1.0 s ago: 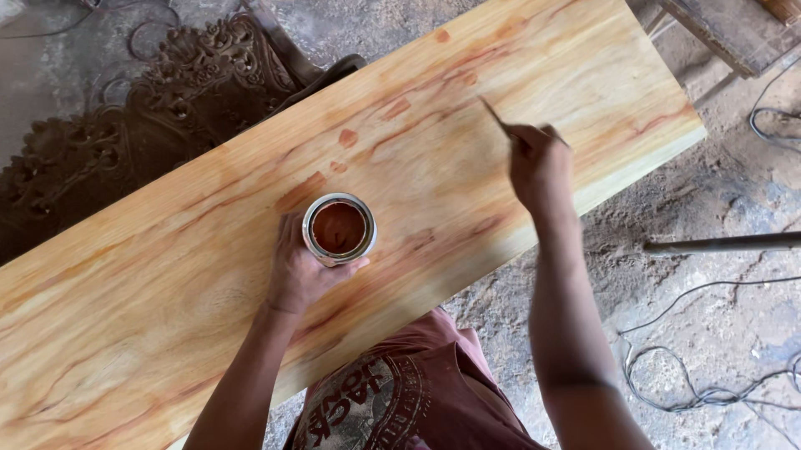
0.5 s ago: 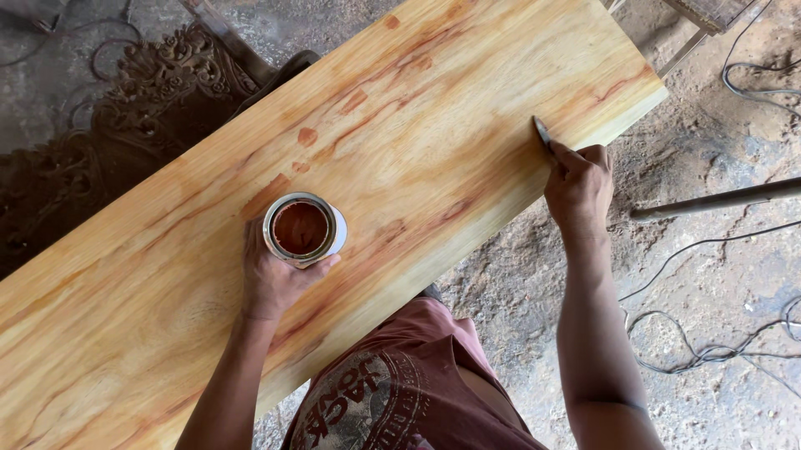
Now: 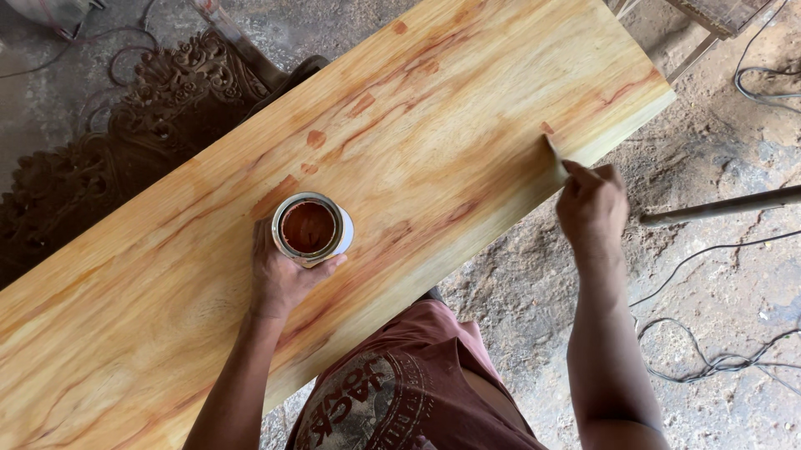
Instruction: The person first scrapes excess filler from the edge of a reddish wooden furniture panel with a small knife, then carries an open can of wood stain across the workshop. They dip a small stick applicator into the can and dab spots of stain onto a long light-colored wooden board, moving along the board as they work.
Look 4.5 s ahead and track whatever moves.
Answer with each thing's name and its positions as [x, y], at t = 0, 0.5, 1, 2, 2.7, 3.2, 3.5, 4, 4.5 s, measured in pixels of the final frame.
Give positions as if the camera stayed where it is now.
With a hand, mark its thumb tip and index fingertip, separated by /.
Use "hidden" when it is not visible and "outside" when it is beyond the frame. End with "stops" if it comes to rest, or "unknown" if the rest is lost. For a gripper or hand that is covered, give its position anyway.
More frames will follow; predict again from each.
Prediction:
open can of reddish wood stain: [310, 229] [310, 231] [311, 232] [317, 227] [319, 230] [319, 228] [321, 228] [324, 207] [323, 246]
small putty knife applicator: [554, 155] [528, 167] [560, 148] outside outside outside outside [480, 158] [471, 184]
left hand: [343, 255]/[305, 215] [344, 257]/[306, 216] [345, 258]/[306, 217] [347, 252]/[307, 211] [349, 254]/[308, 208] [350, 250]/[309, 205] [350, 255]/[309, 210] [346, 247]/[290, 188] [353, 272]/[285, 235]
right hand: [568, 177]/[559, 168] [555, 181]/[549, 172] [566, 161]/[557, 156] [593, 14]/outside outside outside outside [500, 168]/[494, 161] [495, 194]/[487, 187]

